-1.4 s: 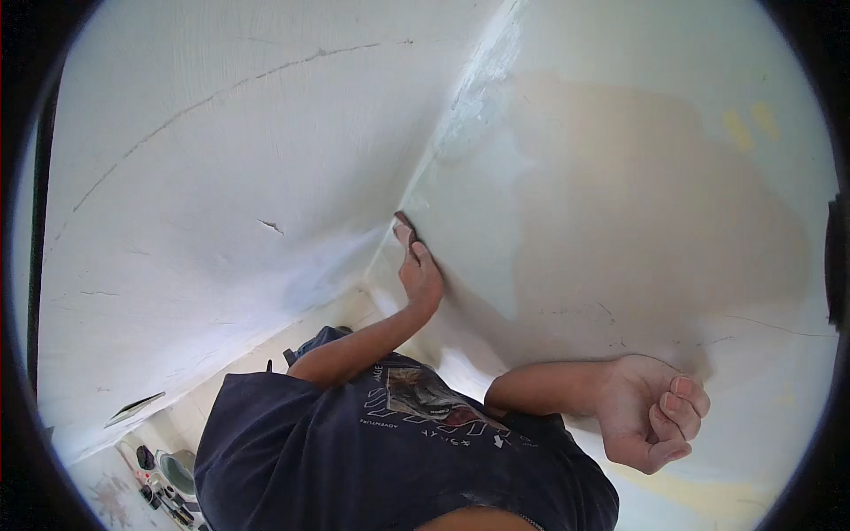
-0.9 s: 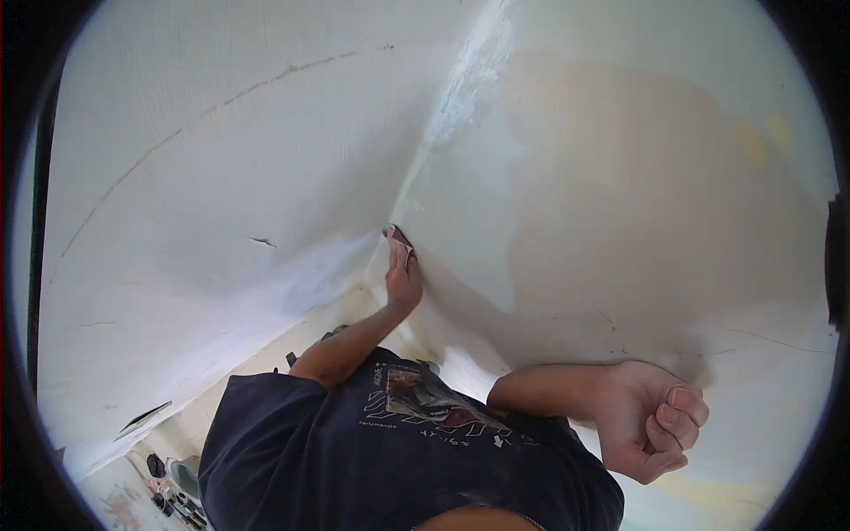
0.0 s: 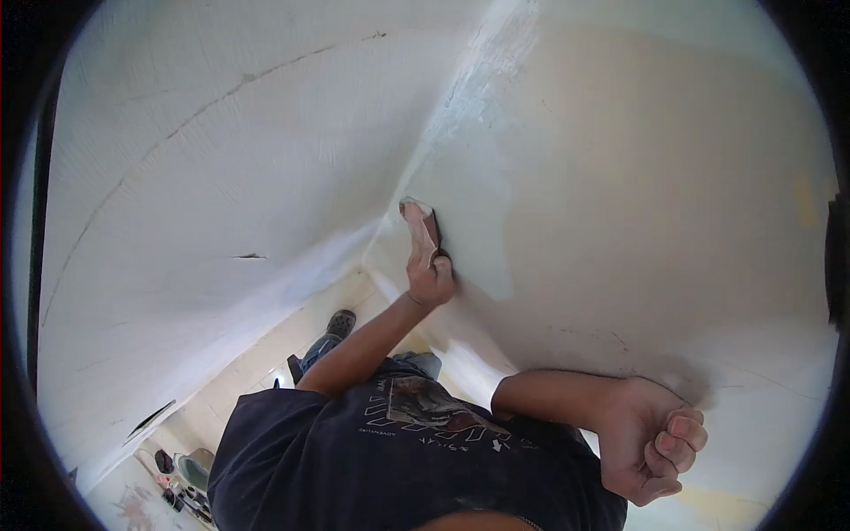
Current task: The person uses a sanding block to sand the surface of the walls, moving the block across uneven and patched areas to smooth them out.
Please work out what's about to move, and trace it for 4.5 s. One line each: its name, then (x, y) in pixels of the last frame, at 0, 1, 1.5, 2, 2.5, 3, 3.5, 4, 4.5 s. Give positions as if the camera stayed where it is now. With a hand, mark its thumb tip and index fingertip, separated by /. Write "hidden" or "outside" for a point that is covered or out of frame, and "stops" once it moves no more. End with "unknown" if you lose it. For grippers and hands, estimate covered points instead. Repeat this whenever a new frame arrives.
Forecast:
folded brown sandpaper pad: (422, 226) (427, 220) (411, 225) (418, 222) (457, 173) (505, 103) outside hidden hidden
left hand: (438, 251)/(420, 216) (433, 239)/(410, 204) (429, 248)/(412, 212) (434, 249)/(431, 219) (478, 215)/(481, 153) (525, 176)/(530, 97) (659, 49)/outside unknown
right hand: (672, 482)/(641, 460) (672, 483)/(641, 461) (669, 484)/(636, 456) (660, 485)/(632, 454) (650, 484)/(624, 453) (643, 480)/(620, 452) (639, 481)/(617, 451) (648, 494)/(639, 452) (647, 486)/(635, 450)

